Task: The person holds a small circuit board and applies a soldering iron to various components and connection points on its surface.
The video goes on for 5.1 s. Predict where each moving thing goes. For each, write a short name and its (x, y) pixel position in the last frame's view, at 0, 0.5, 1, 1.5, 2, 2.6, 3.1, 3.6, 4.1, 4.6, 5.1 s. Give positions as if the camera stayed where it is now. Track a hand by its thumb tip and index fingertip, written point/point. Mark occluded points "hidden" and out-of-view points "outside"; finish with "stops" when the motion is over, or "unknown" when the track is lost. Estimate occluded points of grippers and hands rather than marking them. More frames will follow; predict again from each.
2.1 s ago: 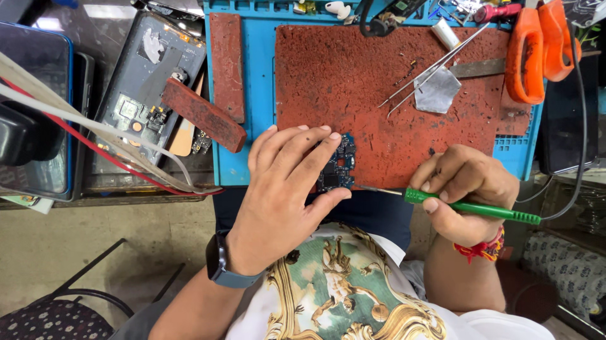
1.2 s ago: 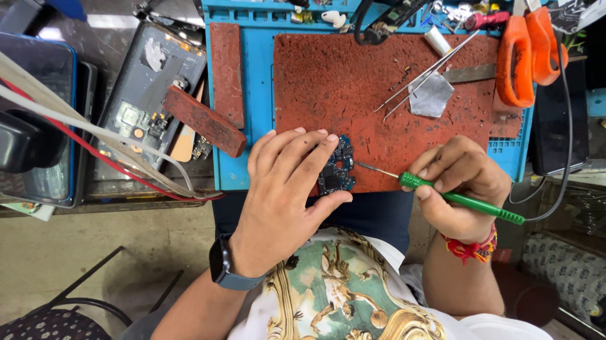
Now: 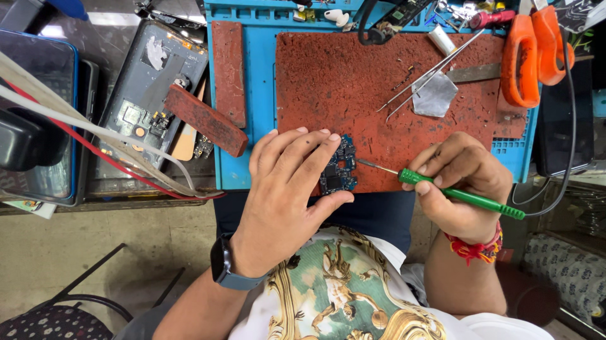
green soldering iron: (445, 191) (446, 191) (451, 187) (448, 158) (453, 160) (451, 165) (452, 166) (468, 143) (438, 140) (426, 145) (409, 155)
worn reddish-brown rubber strip: (206, 120) (206, 120) (206, 120) (206, 120) (174, 112) (184, 113) (189, 109) (335, 101) (333, 91) (338, 85) (338, 85)
left hand: (348, 200)/(334, 138) (348, 199)/(334, 137) (343, 196)/(334, 138) (313, 183)/(311, 157) (240, 146)/(220, 115) (203, 134)/(161, 105) (206, 129)/(143, 87) (331, 125)/(317, 64) (305, 131)/(289, 70) (307, 130)/(295, 72) (311, 133)/(300, 75)
right hand: (420, 180)/(444, 186) (421, 181)/(444, 186) (430, 179)/(450, 182) (439, 162)/(464, 161) (443, 162)/(467, 160) (443, 169)/(467, 165) (443, 169)/(466, 161) (463, 152)/(485, 139) (425, 140)/(448, 143) (417, 148)/(442, 148) (402, 161)/(421, 152)

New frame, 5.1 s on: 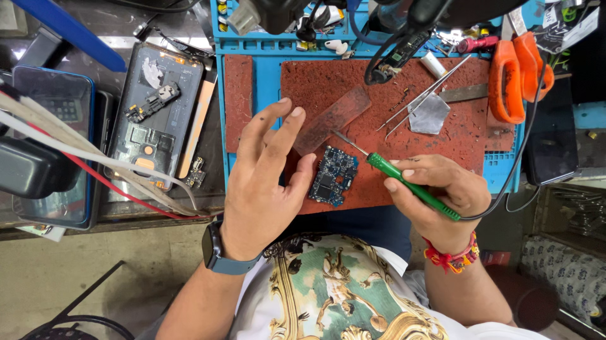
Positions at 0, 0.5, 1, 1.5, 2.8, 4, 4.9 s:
green soldering iron: (399, 176) (400, 175) (396, 178) (391, 182) (388, 172) (434, 211) (423, 217)
left hand: (308, 157)/(299, 108) (314, 159)/(304, 112) (315, 159)/(305, 112) (314, 158)/(304, 111) (315, 162)/(307, 114) (337, 224)/(349, 157) (338, 223)/(347, 157)
right hand: (393, 180)/(409, 173) (392, 183)/(408, 174) (388, 184)/(403, 177) (385, 187)/(402, 180) (383, 181)/(397, 172) (409, 216)/(427, 213) (394, 217)/(411, 220)

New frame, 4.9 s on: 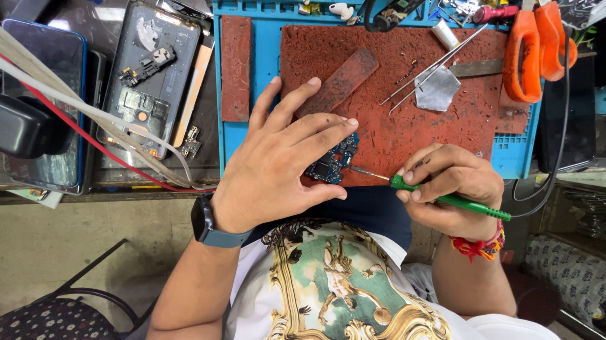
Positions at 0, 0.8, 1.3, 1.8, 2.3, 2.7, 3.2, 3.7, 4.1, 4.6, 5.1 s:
right hand: (400, 194)/(419, 197) (402, 195)/(421, 198) (402, 196)/(423, 196) (400, 194)/(421, 196) (400, 193)/(421, 196) (402, 194)/(423, 196) (404, 195)/(426, 198) (403, 190)/(428, 196) (404, 189)/(426, 194) (402, 185)/(427, 187) (408, 180)/(431, 182)

